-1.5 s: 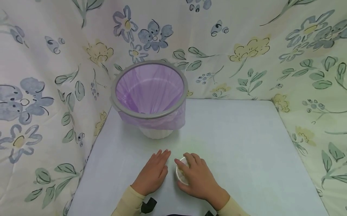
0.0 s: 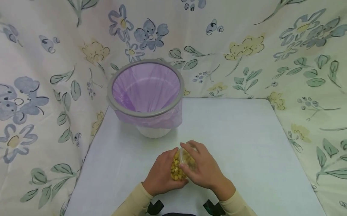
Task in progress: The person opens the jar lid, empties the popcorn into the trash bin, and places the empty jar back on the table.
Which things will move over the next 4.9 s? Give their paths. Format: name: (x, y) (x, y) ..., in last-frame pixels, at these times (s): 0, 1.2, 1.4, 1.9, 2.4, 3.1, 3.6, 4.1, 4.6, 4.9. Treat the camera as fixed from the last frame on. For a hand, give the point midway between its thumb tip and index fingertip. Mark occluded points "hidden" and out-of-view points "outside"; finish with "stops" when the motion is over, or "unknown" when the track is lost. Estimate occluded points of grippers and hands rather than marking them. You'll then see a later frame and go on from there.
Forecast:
clear plastic jar: (179, 167) (181, 166) (181, 166) (180, 170) (181, 162) (180, 163) (177, 156) (176, 154) (172, 154) (171, 154)
clear round jar lid: (188, 159) (189, 157) (190, 158) (191, 162) (191, 154) (192, 154) (198, 154) (219, 155) stops
yellow popcorn: (178, 168) (180, 167) (180, 167) (179, 171) (180, 163) (179, 164) (176, 157) (174, 156) (170, 156) (169, 156)
left hand: (184, 165) (184, 165) (184, 164) (185, 168) (184, 161) (185, 161) (177, 156) (174, 155) (171, 155) (169, 155)
right hand: (180, 155) (184, 150) (182, 150) (182, 160) (184, 148) (184, 152) (192, 151) (211, 149) (213, 154) (213, 156)

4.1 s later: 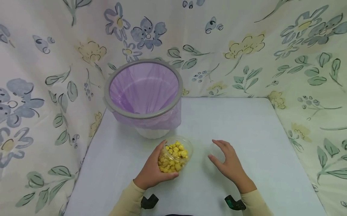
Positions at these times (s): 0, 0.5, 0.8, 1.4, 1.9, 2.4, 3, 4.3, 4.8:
clear plastic jar: (175, 155) (171, 155) (170, 155) (171, 156) (172, 157) (171, 159) (170, 162) (155, 152) (123, 129)
yellow popcorn: (173, 157) (169, 157) (168, 157) (169, 157) (170, 159) (169, 161) (168, 163) (154, 154) (124, 131)
left hand: (173, 156) (170, 156) (168, 156) (169, 157) (170, 158) (169, 160) (168, 162) (153, 154) (119, 131)
right hand: (211, 150) (212, 154) (213, 156) (209, 159) (208, 153) (197, 132) (171, 112) (169, 105) (169, 104)

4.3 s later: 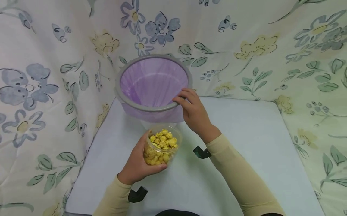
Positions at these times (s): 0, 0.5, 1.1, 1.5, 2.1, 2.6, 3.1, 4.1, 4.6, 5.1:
clear plastic jar: (162, 146) (134, 120) (124, 77) (139, 78) (143, 78) (145, 79) (145, 79) (145, 81) (148, 81) (153, 83)
yellow popcorn: (160, 148) (134, 122) (123, 81) (134, 80) (142, 80) (143, 80) (146, 81) (145, 84) (149, 85) (159, 91)
left hand: (160, 148) (130, 122) (122, 83) (136, 81) (136, 78) (139, 75) (139, 74) (141, 76) (145, 76) (148, 77)

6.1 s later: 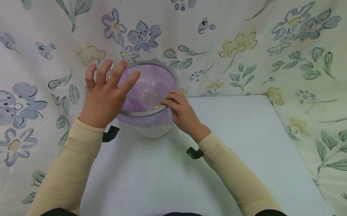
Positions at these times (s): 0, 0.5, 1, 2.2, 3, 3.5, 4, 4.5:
clear plastic jar: (136, 84) (136, 87) (136, 85) (137, 89) (147, 128) (162, 149) (168, 158) (170, 165)
left hand: (128, 77) (127, 84) (130, 86) (136, 95) (149, 134) (163, 152) (167, 160) (169, 167)

